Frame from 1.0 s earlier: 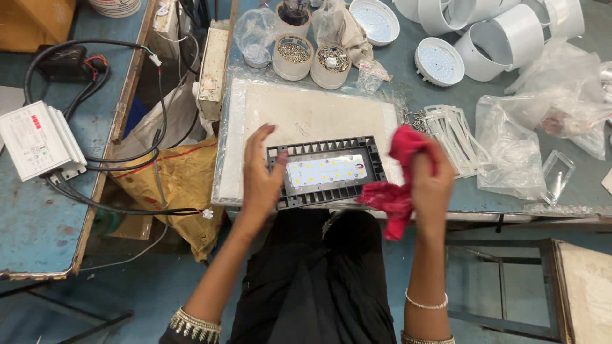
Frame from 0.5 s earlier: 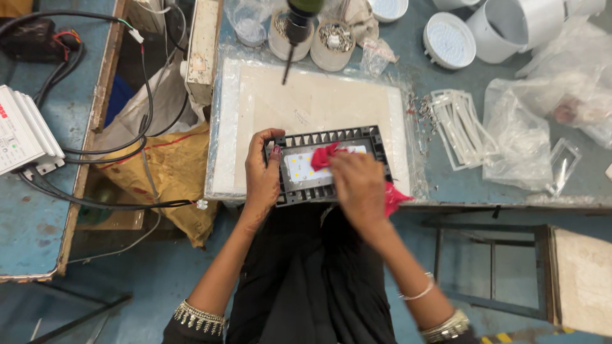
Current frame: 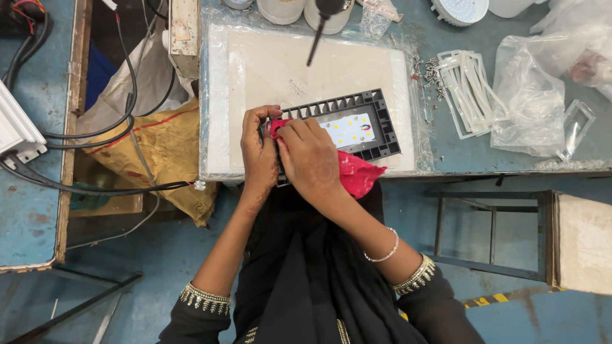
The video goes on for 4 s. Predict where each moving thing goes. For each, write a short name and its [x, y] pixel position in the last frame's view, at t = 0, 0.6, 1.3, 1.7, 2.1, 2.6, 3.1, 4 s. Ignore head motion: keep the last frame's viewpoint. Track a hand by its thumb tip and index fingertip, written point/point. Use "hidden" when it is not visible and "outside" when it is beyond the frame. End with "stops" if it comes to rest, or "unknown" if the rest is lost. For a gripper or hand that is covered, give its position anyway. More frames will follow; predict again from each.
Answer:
black rectangular LED light housing: [333, 136] [324, 137] [330, 132] [333, 131] [333, 131] [332, 130] [338, 132] [330, 120]
red cloth: [342, 166] [395, 142] [305, 173] [324, 179] [321, 183] [349, 171] [365, 161] [362, 145]
left hand: [270, 127]/[277, 113] [275, 122]/[276, 112] [274, 121]/[274, 111] [275, 122]/[274, 112] [276, 121]/[275, 113] [275, 118]/[273, 108] [310, 160]/[296, 142] [349, 183]/[308, 113]
right hand: [284, 142]/[285, 134] [363, 114]/[361, 108] [306, 171]/[297, 156] [302, 152]/[288, 131] [298, 139]/[286, 130] [363, 130]/[357, 125] [401, 115]/[401, 106] [333, 113]/[332, 110]

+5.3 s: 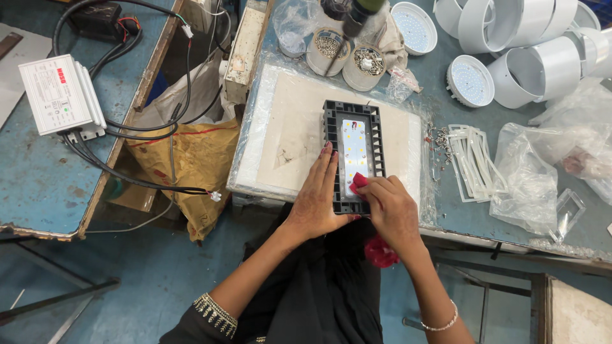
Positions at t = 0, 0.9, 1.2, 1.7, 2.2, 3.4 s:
black rectangular LED light housing: [355, 158] [356, 145] [353, 142] [350, 140] [349, 142] [353, 138]
red cloth: [373, 225] [373, 207] [373, 196] [367, 181] [366, 183] [366, 199]
left hand: [358, 217]/[331, 151] [361, 205]/[338, 145] [362, 200]/[337, 143] [359, 197]/[336, 142] stops
right hand: [369, 193]/[362, 190] [361, 137]/[359, 135] [360, 138]/[361, 136] [343, 111]/[341, 109] [345, 113]/[344, 112] [345, 128]/[348, 127]

